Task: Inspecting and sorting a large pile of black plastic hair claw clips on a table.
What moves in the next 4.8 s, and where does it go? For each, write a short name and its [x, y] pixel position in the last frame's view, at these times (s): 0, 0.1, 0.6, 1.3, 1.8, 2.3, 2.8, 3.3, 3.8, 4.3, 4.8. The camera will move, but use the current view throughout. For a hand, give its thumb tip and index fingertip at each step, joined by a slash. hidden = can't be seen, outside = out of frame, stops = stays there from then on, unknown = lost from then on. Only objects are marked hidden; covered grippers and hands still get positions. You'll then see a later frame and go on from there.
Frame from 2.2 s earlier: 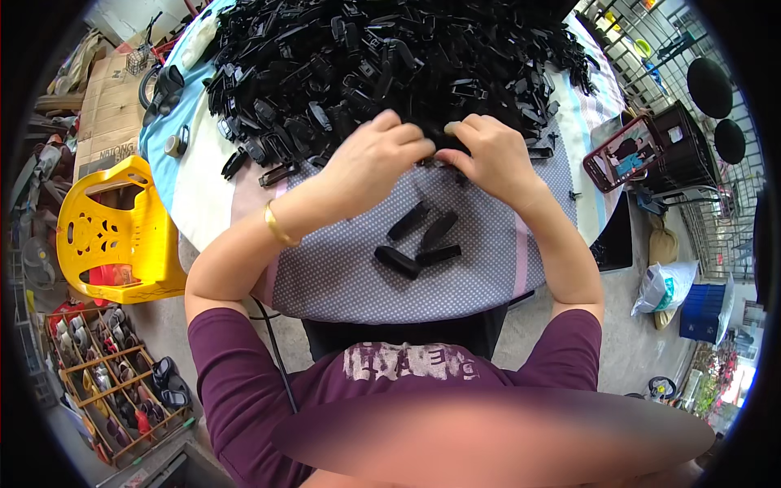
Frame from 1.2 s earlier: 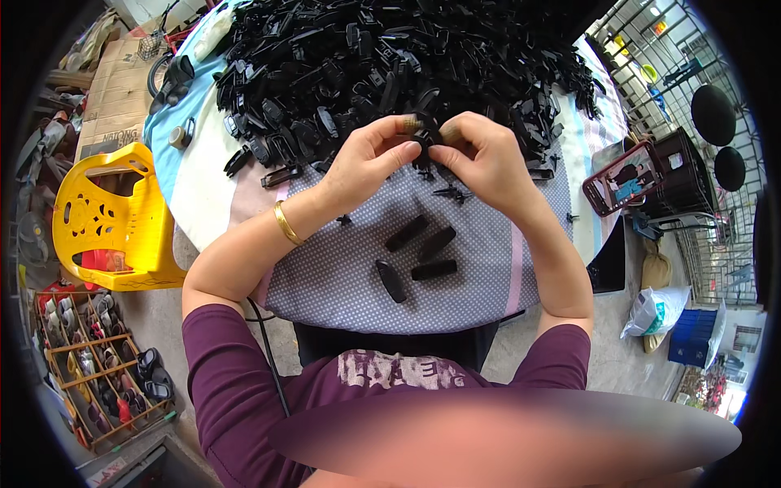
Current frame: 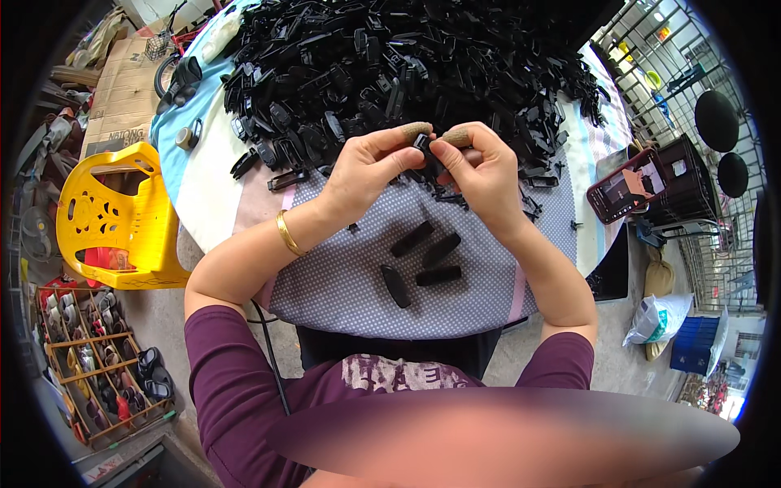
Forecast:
black hair claw clip: [426, 151] [425, 147] [429, 158] [417, 296] stops
black hair claw clip: hidden hidden hidden hidden [397, 148] [418, 139] [416, 148] [420, 162] [423, 221] [409, 269] [409, 269]
left hand: [416, 154]/[426, 129] [418, 153]/[428, 125] [410, 154]/[429, 137] [407, 190]/[415, 173] [387, 163]/[401, 139] [396, 130]/[421, 119] [402, 144]/[411, 120] [405, 156]/[423, 139] [427, 237]/[445, 202] [413, 181]/[436, 139] [413, 165]/[418, 142]
right hand: [434, 144]/[436, 144] [432, 147]/[438, 145] [417, 176]/[434, 163] [429, 163]/[431, 138] [445, 144]/[439, 129] [432, 153]/[423, 140] [430, 151]/[421, 138] [409, 180]/[415, 162] [467, 178]/[479, 165] [441, 151]/[432, 164] [459, 137]/[461, 115]

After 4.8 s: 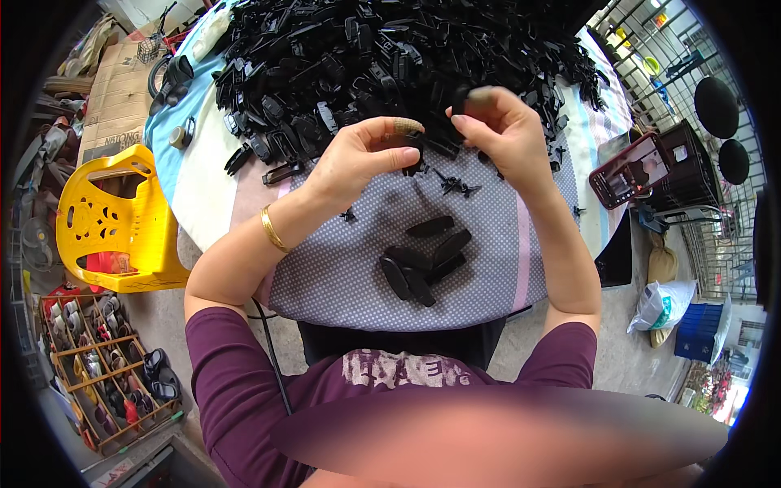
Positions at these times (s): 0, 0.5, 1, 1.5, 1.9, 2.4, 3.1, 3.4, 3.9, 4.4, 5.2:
black hair claw clip: [414, 149] [415, 135] [421, 140] [373, 86] [378, 127] [426, 210] [458, 223] stops
black hair claw clip: hidden hidden hidden hidden hidden hidden hidden [406, 137] [441, 145] [397, 153] [412, 138]
left hand: [410, 153]/[415, 129] [404, 146]/[408, 115] [401, 137]/[411, 111] [350, 76]/[361, 53] [396, 133]/[405, 107] [424, 224]/[451, 198] [404, 154]/[411, 132] [403, 157]/[425, 120] [394, 116]/[399, 119] [390, 118]/[419, 118] [400, 134]/[408, 108]
right hand: [457, 122]/[458, 100] [422, 152]/[422, 120] [413, 154]/[423, 134] [383, 207]/[371, 184] [415, 214]/[408, 203] [552, 201]/[553, 195] [452, 160]/[439, 137] [414, 138]/[407, 94] [430, 161]/[419, 118] [422, 140]/[415, 125] [403, 158]/[402, 144]

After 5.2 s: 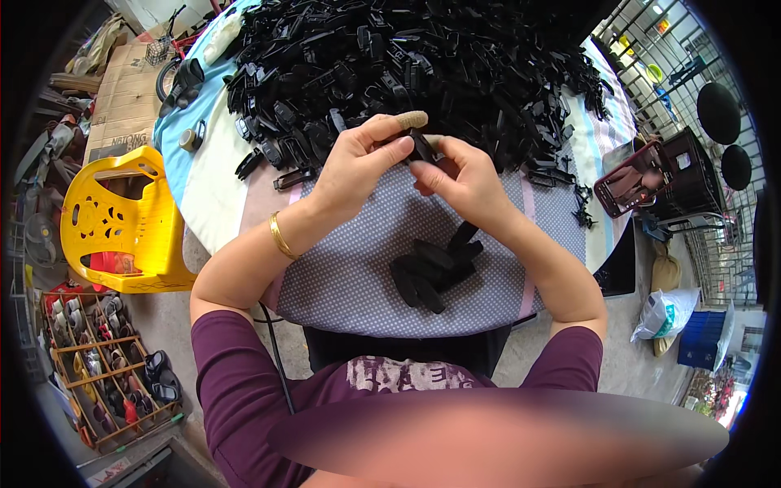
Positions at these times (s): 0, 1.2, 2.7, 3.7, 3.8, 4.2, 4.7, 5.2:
black hair claw clip: [422, 146] [438, 252] stops
black hair claw clip: hidden hidden [434, 147] [441, 230] stops
left hand: [412, 143]/[419, 117] [426, 172]/[435, 144] [419, 146]/[429, 123] [451, 165]/[459, 147] [450, 164]/[463, 146] [425, 126]/[437, 114] [427, 138]/[435, 115] [420, 136]/[437, 122]
right hand: [414, 166]/[413, 153] [479, 129]/[482, 111] [428, 164]/[439, 138] [489, 122]/[494, 116] [490, 120]/[494, 113] [461, 135]/[456, 122] [457, 141]/[456, 129] [425, 163]/[433, 137]

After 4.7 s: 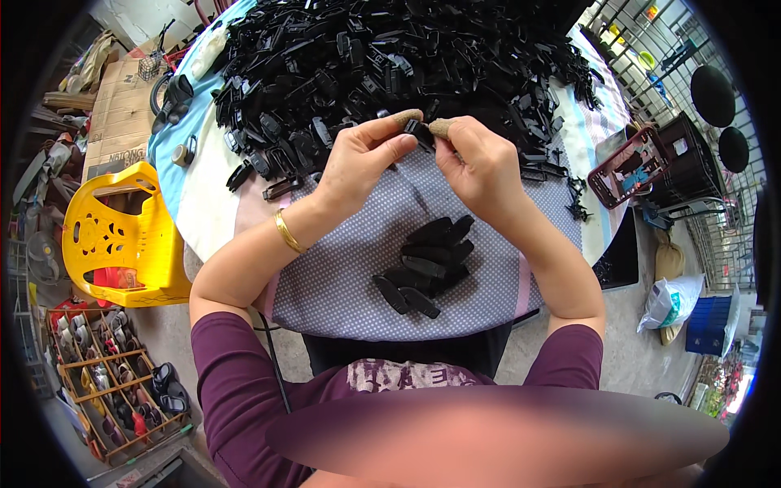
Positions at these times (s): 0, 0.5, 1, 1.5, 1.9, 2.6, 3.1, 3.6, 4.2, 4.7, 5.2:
black hair claw clip: [420, 134] [423, 146] [407, 192] [391, 238] stops
black hair claw clip: hidden hidden hidden hidden [454, 167] [432, 127] [429, 124] [440, 140] [423, 183] [408, 218] [408, 218]
black hair claw clip: hidden hidden hidden hidden hidden hidden hidden hidden [501, 157] [444, 129] [423, 133]
left hand: [409, 140]/[417, 116] [402, 139]/[418, 123] [439, 229]/[456, 194] [456, 169]/[468, 158] [439, 180]/[455, 159] [417, 134]/[428, 113] [424, 129]/[432, 108] [418, 128]/[433, 109] [478, 197]/[505, 195] [439, 143]/[436, 125] [422, 131]/[420, 126]
right hand: [439, 141]/[438, 129] [409, 165]/[416, 139] [497, 141]/[517, 143] [496, 137]/[496, 117] [488, 155]/[498, 149] [450, 125]/[448, 112] [438, 136]/[441, 119] [421, 156]/[432, 138] [498, 144]/[497, 135] [458, 133]/[452, 109] [479, 180]/[464, 166]

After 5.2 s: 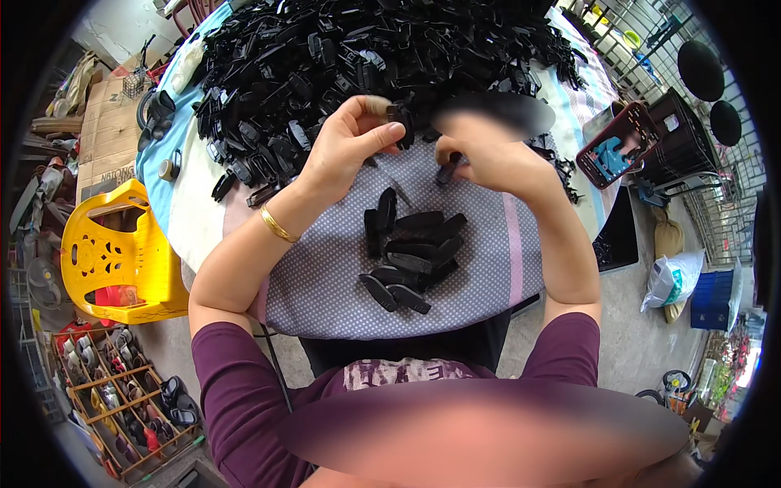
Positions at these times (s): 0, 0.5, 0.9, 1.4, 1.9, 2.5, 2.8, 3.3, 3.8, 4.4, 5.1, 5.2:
black hair claw clip: [400, 126] [408, 118] [405, 122] [407, 126] [417, 169] [406, 217] stops
black hair claw clip: hidden hidden hidden hidden hidden hidden [419, 153] [415, 114] [408, 108] [411, 115] [421, 196] [424, 195]
left hand: [398, 124]/[396, 119] [396, 133]/[398, 105] [388, 130]/[396, 101] [385, 121]/[401, 100] [423, 183]/[442, 143] [428, 136]/[425, 126] [409, 142]/[410, 135] [404, 129]/[399, 103] [395, 111]/[403, 88] [396, 116]/[408, 92] [425, 207]/[439, 174] [437, 223]/[443, 200]
right hand: [462, 168]/[446, 156] [435, 102]/[412, 90] [423, 111]/[407, 110] [396, 152]/[405, 115] [455, 102]/[446, 102] [447, 110]/[455, 97] [465, 103]/[467, 92] [423, 127]/[420, 105] [413, 127]/[415, 101] [403, 130]/[412, 114] [483, 78]/[481, 61] [478, 89]/[481, 83]

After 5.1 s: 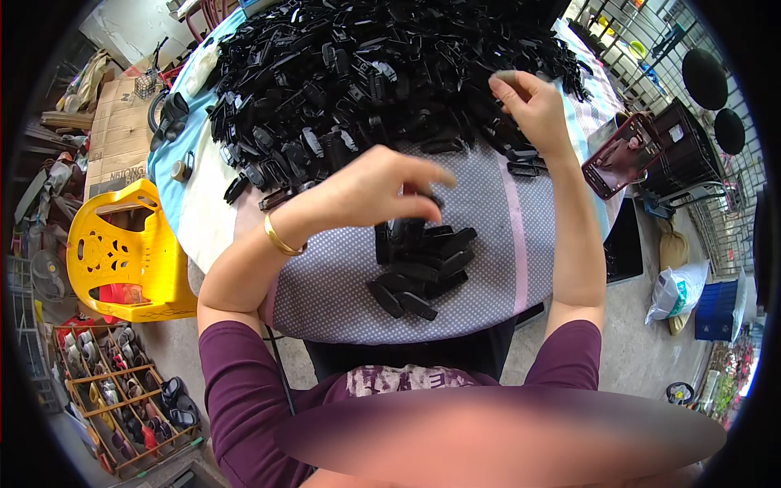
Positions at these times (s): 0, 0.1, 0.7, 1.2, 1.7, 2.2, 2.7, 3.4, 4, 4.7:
black hair claw clip: [427, 205] [430, 205] [447, 202] stops
black hair claw clip: hidden hidden [422, 130] [415, 117] [421, 127] [416, 134] [431, 241] stops
black hair claw clip: hidden hidden hidden hidden hidden hidden [476, 129] [421, 114] [418, 112] [407, 225]
left hand: [431, 215]/[445, 184] [443, 231]/[448, 209] [409, 139]/[405, 121] [410, 132]/[414, 95] [410, 121]/[416, 99] [408, 127]/[421, 109] [457, 149]/[470, 136] [410, 107]/[419, 100] [415, 123]/[419, 98] [415, 116]/[424, 96]
right hand: [488, 90]/[486, 74] [483, 101]/[486, 96] [448, 159]/[445, 141] [425, 135]/[430, 119] [417, 138]/[429, 116] [417, 164]/[416, 155] [476, 108]/[486, 91] [438, 112]/[426, 105] [429, 116]/[423, 112] [434, 132]/[425, 134]

